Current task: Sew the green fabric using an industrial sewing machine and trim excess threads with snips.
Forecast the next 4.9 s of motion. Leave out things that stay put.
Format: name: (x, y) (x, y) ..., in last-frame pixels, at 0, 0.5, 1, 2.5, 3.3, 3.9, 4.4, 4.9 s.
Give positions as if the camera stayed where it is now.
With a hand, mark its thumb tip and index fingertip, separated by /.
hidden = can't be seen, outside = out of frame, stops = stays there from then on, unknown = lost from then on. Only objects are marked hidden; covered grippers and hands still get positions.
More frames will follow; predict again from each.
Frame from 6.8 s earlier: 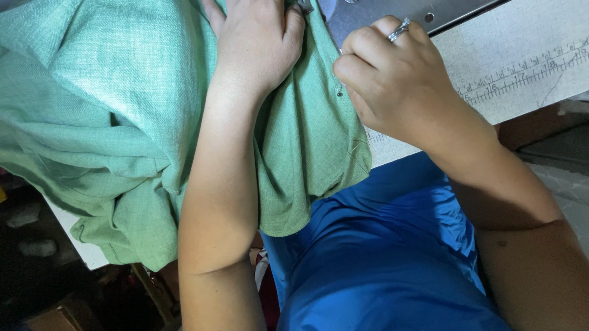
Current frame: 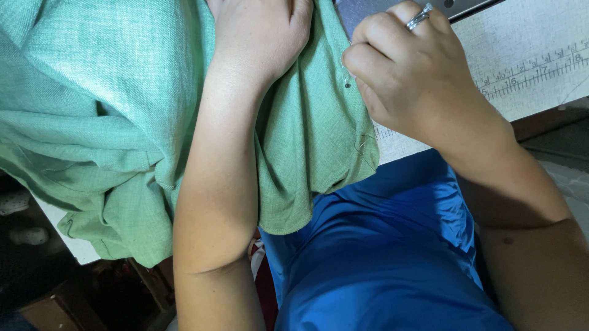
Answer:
right hand: (361, 46)/(367, 70) (364, 49)/(367, 70) (362, 48)/(366, 68) (362, 60)/(353, 56) (351, 78)/(351, 76) (354, 78)/(352, 77) (356, 75)/(353, 76) (359, 71)/(355, 70)

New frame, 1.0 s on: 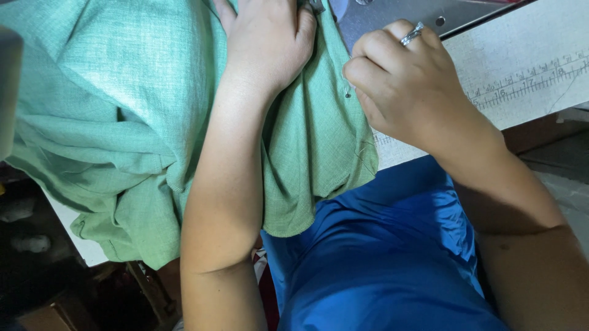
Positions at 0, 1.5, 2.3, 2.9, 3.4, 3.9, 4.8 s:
green fabric: (175, 120) (181, 128) (182, 130) (183, 130) (182, 131) (184, 130) (186, 128)
left hand: (303, 5)/outside (307, 15)/outside (306, 12)/outside (309, 12)/outside (310, 10)/outside (306, 3)/outside outside
right hand: (361, 63)/(365, 80) (361, 73)/(352, 69) (351, 90)/(350, 88) (354, 90)/(352, 89) (356, 87)/(352, 88) (358, 84)/(355, 82) (364, 66)/(345, 54)

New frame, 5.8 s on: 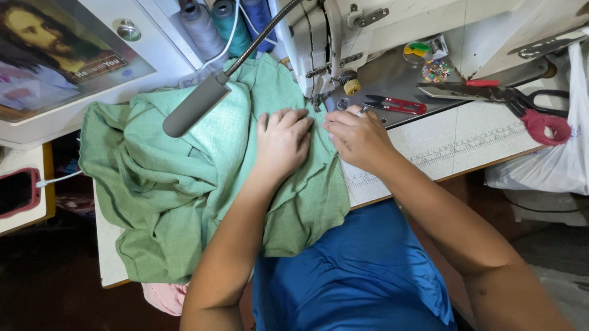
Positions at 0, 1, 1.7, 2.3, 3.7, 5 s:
left hand: (308, 137)/(312, 122) (297, 127)/(314, 118) (297, 121)/(314, 111) (304, 121)/(314, 107) (317, 139)/(313, 107) (317, 139)/(313, 107)
right hand: (334, 134)/(327, 131) (330, 135)/(325, 129) (341, 137)/(336, 138) (438, 73)/(442, 67) (353, 139)/(355, 140) (410, 97)/(405, 89)

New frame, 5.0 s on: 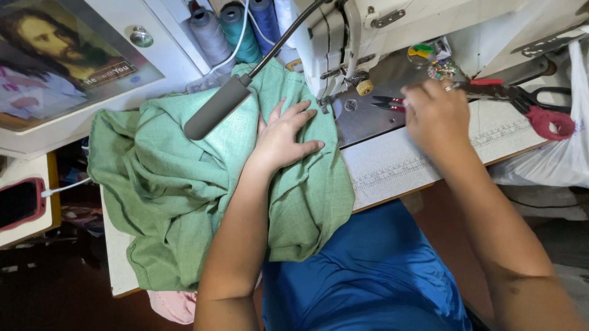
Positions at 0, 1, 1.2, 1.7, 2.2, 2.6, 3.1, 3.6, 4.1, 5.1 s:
left hand: (319, 145)/(314, 113) (317, 145)/(315, 115) (318, 142)/(314, 117) (322, 148)/(320, 120) (332, 163)/(336, 135) (329, 162)/(335, 135) (330, 160)/(336, 134) (328, 149)/(332, 125) (319, 142)/(326, 127) (310, 132)/(323, 126)
right hand: (410, 102)/(404, 93) (360, 177)/(355, 177) (354, 181)/(351, 182) (347, 184)/(346, 184) (349, 183)/(345, 184) (349, 182)/(344, 181) (349, 181)/(343, 180) (344, 169)/(338, 167) (343, 161)/(338, 159) (343, 161)/(331, 154)

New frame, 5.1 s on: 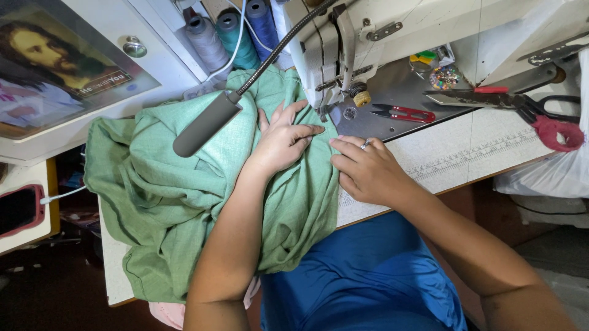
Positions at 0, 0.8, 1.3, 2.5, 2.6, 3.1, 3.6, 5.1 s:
left hand: (309, 139)/(322, 132) (306, 133)/(320, 126) (302, 133)/(321, 125) (321, 143)/(313, 127) stops
right hand: (342, 169)/(330, 162) (345, 172)/(336, 159) (513, 96)/(531, 75) (509, 91)/(537, 62) (510, 90)/(535, 63) (515, 88)/(531, 69) (514, 92)/(535, 65) (507, 91)/(538, 61)

